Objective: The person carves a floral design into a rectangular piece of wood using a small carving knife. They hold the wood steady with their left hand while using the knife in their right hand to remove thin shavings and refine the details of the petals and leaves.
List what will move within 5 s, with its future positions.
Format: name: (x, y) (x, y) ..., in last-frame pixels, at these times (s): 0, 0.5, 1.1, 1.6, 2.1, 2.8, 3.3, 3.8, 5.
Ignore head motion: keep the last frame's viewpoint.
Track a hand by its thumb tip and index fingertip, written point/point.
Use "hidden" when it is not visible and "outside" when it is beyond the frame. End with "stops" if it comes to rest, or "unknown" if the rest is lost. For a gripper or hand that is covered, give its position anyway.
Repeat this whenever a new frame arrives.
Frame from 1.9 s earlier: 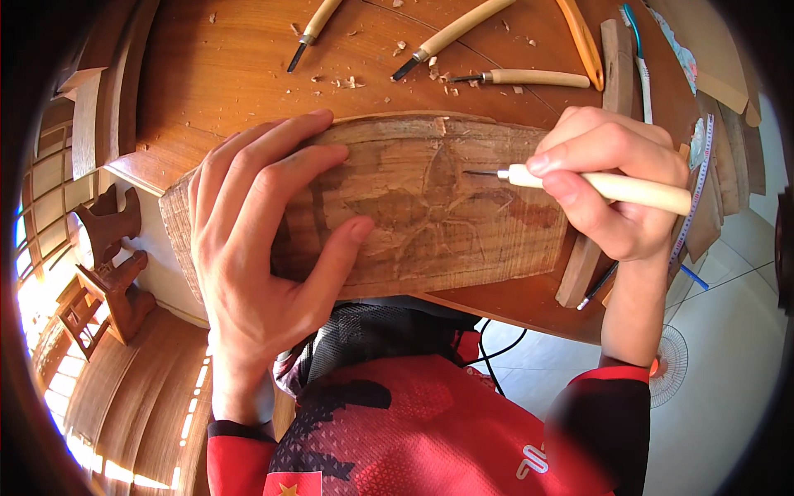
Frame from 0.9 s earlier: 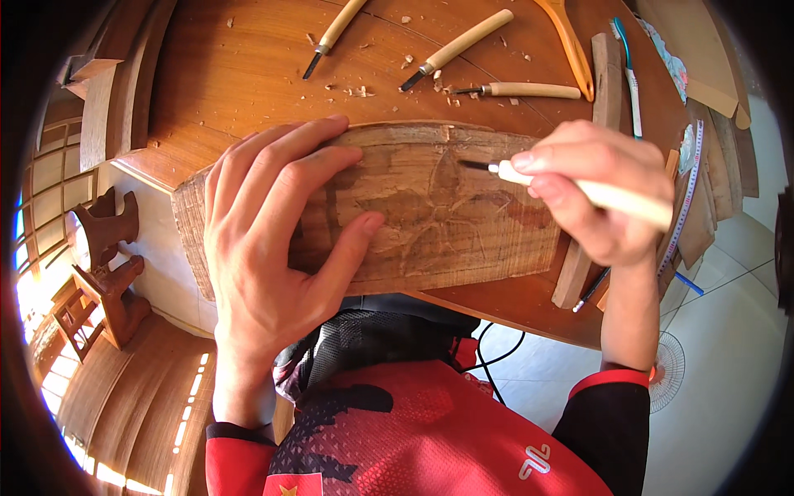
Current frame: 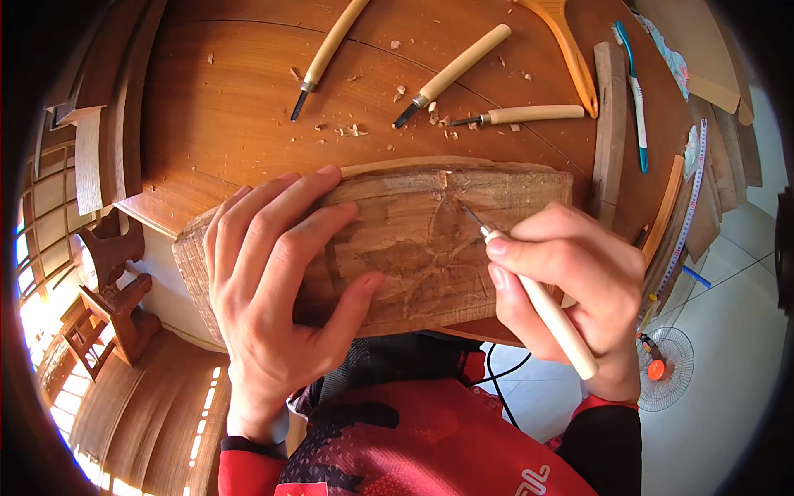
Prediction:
carved wooden board: (395, 248) (395, 254) (396, 253) (391, 247) (397, 249) (398, 247) (391, 250) (401, 250) (363, 212)
pale-handled carving knife: (531, 288) (521, 294) (514, 300) (476, 310) (536, 290) (543, 285) (549, 265) (564, 149) (606, 230)
left hand: (360, 273)/(336, 210) (368, 280)/(334, 216) (371, 280)/(332, 214) (360, 271)/(340, 208) (362, 273)/(340, 210) (363, 270)/(343, 210) (365, 271)/(345, 208) (367, 275)/(347, 209) (210, 308)/(213, 277)
right hand: (499, 264)/(507, 249) (493, 266)/(495, 255) (488, 275)/(493, 260) (477, 261)/(485, 297) (507, 261)/(512, 247) (511, 252)/(517, 240) (516, 244)/(506, 226) (523, 182)/(498, 175) (606, 218)/(609, 190)

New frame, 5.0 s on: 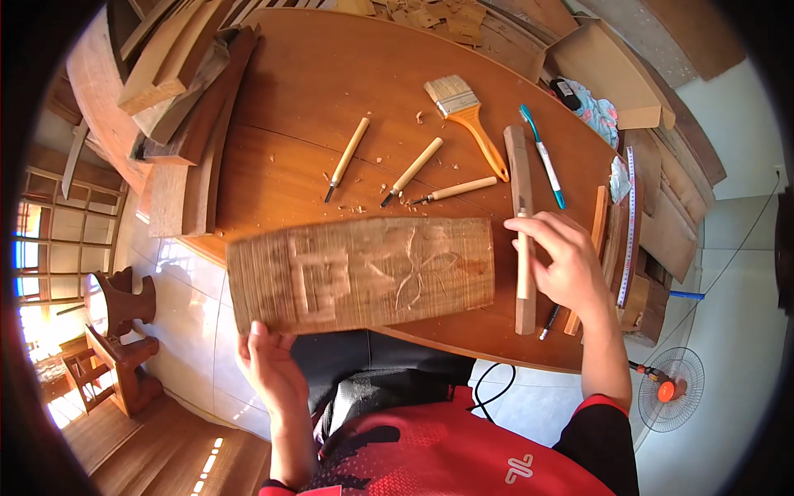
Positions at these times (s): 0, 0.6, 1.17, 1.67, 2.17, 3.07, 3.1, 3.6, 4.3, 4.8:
carved wooden board: (363, 273) (292, 187) (429, 243) (410, 276) (380, 287) (394, 259) stops
pale-handled carving knife: (522, 250) (471, 245) (625, 278) (582, 315) (501, 301) (471, 159) (471, 159) (471, 145) stops
wood-handled flat chisel: (413, 170) (413, 170) (413, 170) (413, 170) (413, 170) (413, 170) (413, 170) (430, 156) (439, 259) (444, 268)
long wooden mallet stick: (524, 223) (524, 223) (524, 223) (524, 223) (524, 223) (524, 223) (524, 223) (524, 223) (534, 246) (512, 301)
left hand: (253, 323)/(255, 305) (189, 41)/(192, 28) (559, 208)/(534, 187) (530, 262)/(510, 243) (412, 256)/(405, 189) (370, 325)/(340, 217) (369, 308)/(343, 211) (410, 169)/(393, 165) (429, 275)/(434, 250) (424, 286)/(435, 258)
right hand: (525, 245)/(515, 224) (490, 231)/(483, 214) (613, 265)/(601, 258) (577, 301)/(577, 273) (485, 291)/(496, 268) (476, 146)/(460, 138) (475, 147)/(459, 138) (539, 181)/(550, 183) (559, 245)/(554, 236) (511, 322)/(514, 305)

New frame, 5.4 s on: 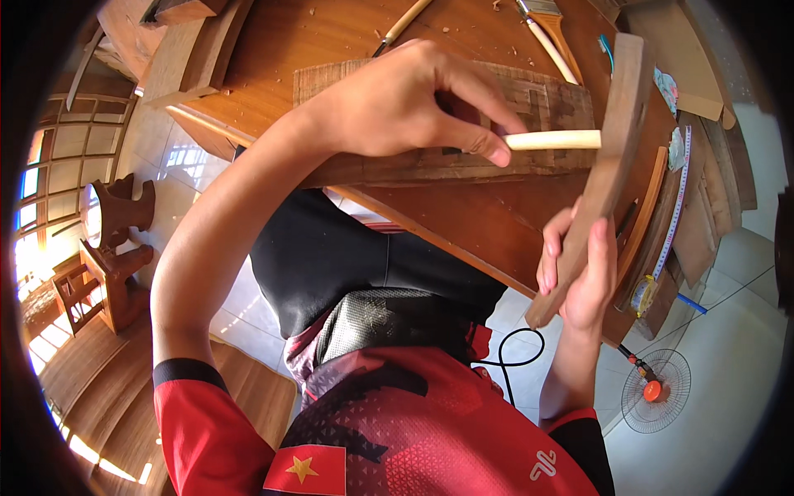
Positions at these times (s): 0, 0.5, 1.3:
wood-handled flat chisel: (533, 141) (536, 152) (537, 157)
long wooden mallet stick: (602, 186) (596, 249) (601, 260)
right hand: (608, 216)/(568, 208) (587, 293)/(556, 274) (586, 304)/(560, 281)

